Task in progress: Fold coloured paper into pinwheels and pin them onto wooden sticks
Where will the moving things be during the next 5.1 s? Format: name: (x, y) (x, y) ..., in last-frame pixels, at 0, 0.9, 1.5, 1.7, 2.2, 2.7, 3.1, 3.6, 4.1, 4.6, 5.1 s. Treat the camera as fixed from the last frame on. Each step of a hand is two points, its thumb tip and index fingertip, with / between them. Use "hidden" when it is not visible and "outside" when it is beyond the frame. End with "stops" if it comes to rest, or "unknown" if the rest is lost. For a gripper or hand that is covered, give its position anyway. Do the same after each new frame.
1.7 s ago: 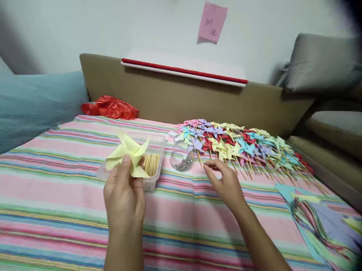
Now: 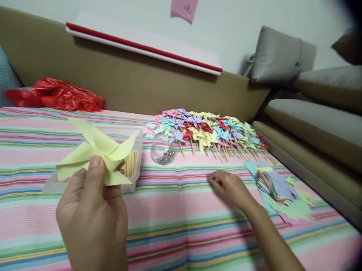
yellow paper pinwheel: (101, 157) (200, 181) (199, 183) (201, 184) (225, 193) (229, 195) (231, 196) (233, 196) (234, 197) (236, 200) (236, 203)
left hand: (99, 162)/(103, 155) (204, 181)/(197, 187) (204, 186)/(197, 189) (205, 188)/(199, 191) (226, 197)/(220, 203) (236, 202)/(228, 205) (233, 203)/(230, 203) (230, 205)/(228, 205) (232, 206)/(229, 204) (231, 207)/(227, 205) (229, 207)/(228, 205)
right hand: (213, 178)/(209, 180) (226, 192)/(219, 188) (214, 208)/(206, 195) (226, 201)/(219, 197) (238, 208)/(236, 209) (235, 206)/(233, 206) (236, 207)/(235, 207) (237, 207)/(237, 208) (240, 206)/(236, 187) (240, 208)/(231, 201) (239, 207)/(230, 200)

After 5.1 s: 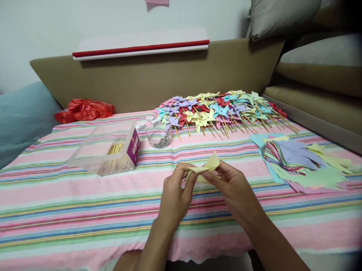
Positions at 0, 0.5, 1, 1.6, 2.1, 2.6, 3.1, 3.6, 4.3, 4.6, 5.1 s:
yellow paper pinwheel: (204, 167) (199, 175) (198, 174) (204, 165) (226, 159) (222, 160) (238, 158) (214, 201) (209, 197) (208, 197) (212, 181)
wooden stick: hidden hidden hidden hidden hidden hidden (164, 154) (199, 176) (202, 180) (202, 180) (209, 172)
left hand: (196, 171)/(198, 170) (196, 174)/(200, 171) (196, 174)/(197, 170) (191, 174)/(197, 168) (112, 124)/(107, 123) (123, 141)/(120, 139) (165, 170)/(168, 174) (193, 192)/(201, 188) (195, 196)/(208, 208) (193, 197)/(207, 208) (195, 191)/(201, 195)
right hand: (202, 169)/(200, 166) (208, 171)/(205, 171) (205, 172)/(202, 172) (202, 169)/(202, 159) (221, 166)/(222, 153) (220, 167)/(220, 152) (240, 161)/(233, 157) (218, 193)/(214, 195) (215, 197)/(212, 198) (215, 199)/(211, 198) (214, 181)/(213, 183)

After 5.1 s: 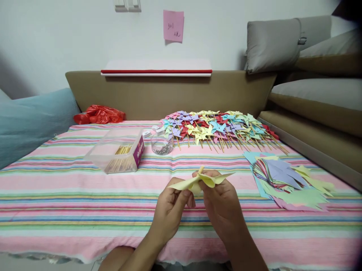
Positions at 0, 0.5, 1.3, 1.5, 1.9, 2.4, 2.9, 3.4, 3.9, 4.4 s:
yellow paper pinwheel: (200, 181) (198, 200) (188, 168) (173, 159) (184, 153) hidden hidden hidden hidden hidden
small metal pin: hidden hidden (188, 168) (173, 158) (184, 153) hidden hidden hidden hidden hidden
wooden stick: (199, 174) (191, 195) (181, 180) (179, 177) (187, 169) hidden hidden hidden hidden hidden
purple pinwheel paper: (284, 172) (284, 172) (284, 172) (284, 172) (284, 172) (284, 172) (284, 172) (284, 172) (278, 168) (278, 169)
left hand: (187, 189)/(191, 193) (182, 202)/(187, 200) (184, 180)/(188, 190) (178, 170)/(180, 176) (182, 168)/(186, 171) (190, 169)/(196, 182) (195, 170)/(199, 184) (198, 174)/(201, 185) (200, 175)/(203, 185) (200, 176)/(203, 186)
right hand: (200, 179)/(200, 182) (201, 195)/(205, 194) (202, 173)/(198, 164) (181, 185)/(180, 192) (190, 175)/(186, 185) unknown

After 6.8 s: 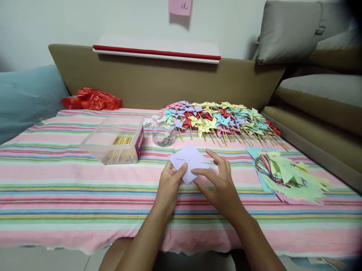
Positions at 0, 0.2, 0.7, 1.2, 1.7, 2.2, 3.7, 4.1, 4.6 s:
purple pinwheel paper: (189, 162) (192, 161) (198, 159) (193, 163) (195, 163) (194, 163) (201, 162) (194, 162) (189, 161)
left hand: (190, 162)/(184, 155) (193, 165)/(189, 159) (199, 169)/(194, 153) (192, 163)/(188, 159) (194, 165)/(195, 170) (197, 167)/(195, 164) (204, 168)/(201, 164) (196, 164)/(195, 165) (189, 161)/(189, 164)
right hand: (199, 178)/(193, 172) (202, 175)/(196, 175) (203, 170)/(203, 171) (200, 178)/(200, 180) (202, 169)/(203, 172) (200, 169)/(205, 170) (205, 165)/(201, 163) (208, 165)/(206, 159) (203, 174)/(200, 170)

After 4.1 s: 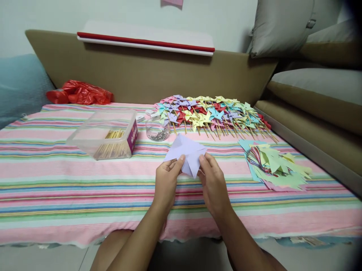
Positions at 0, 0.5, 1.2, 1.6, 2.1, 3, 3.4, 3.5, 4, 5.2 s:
purple pinwheel paper: (186, 154) (182, 153) (188, 155) (190, 155) (190, 155) (196, 165) (196, 167) (199, 161) (196, 156) (185, 158)
left hand: (187, 156)/(187, 157) (181, 154)/(182, 157) (189, 157)/(191, 158) (192, 159)/(194, 158) (192, 160)/(192, 164) (194, 167)/(194, 164) (196, 170)/(191, 162) (195, 167)/(189, 156) (198, 161)/(195, 156) (185, 153)/(186, 154)
right hand: (199, 157)/(198, 152) (195, 166)/(192, 162) (194, 162)/(193, 165) (193, 161)/(196, 164) (193, 161)/(201, 160) (195, 169)/(193, 166) (194, 170)/(193, 170) (197, 164)/(195, 162) (196, 160)/(195, 157) (194, 174)/(188, 171)

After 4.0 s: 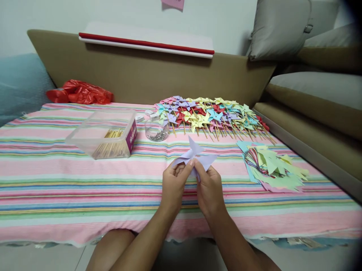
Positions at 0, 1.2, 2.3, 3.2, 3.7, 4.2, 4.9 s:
purple pinwheel paper: (194, 157) (183, 158) (191, 156) (193, 166) (194, 161) (193, 156) (181, 156)
left hand: (195, 161)/(193, 156) (182, 153)/(184, 154) (192, 161)/(190, 167) (192, 167)/(187, 175) (190, 163)/(188, 157) (194, 158)/(192, 165) (182, 153)/(179, 162)
right hand: (194, 160)/(193, 158) (191, 174)/(186, 171) (193, 162)/(194, 164) (192, 168)/(191, 167) (195, 163)/(193, 159) (194, 158)/(190, 157) (189, 171)/(185, 170)

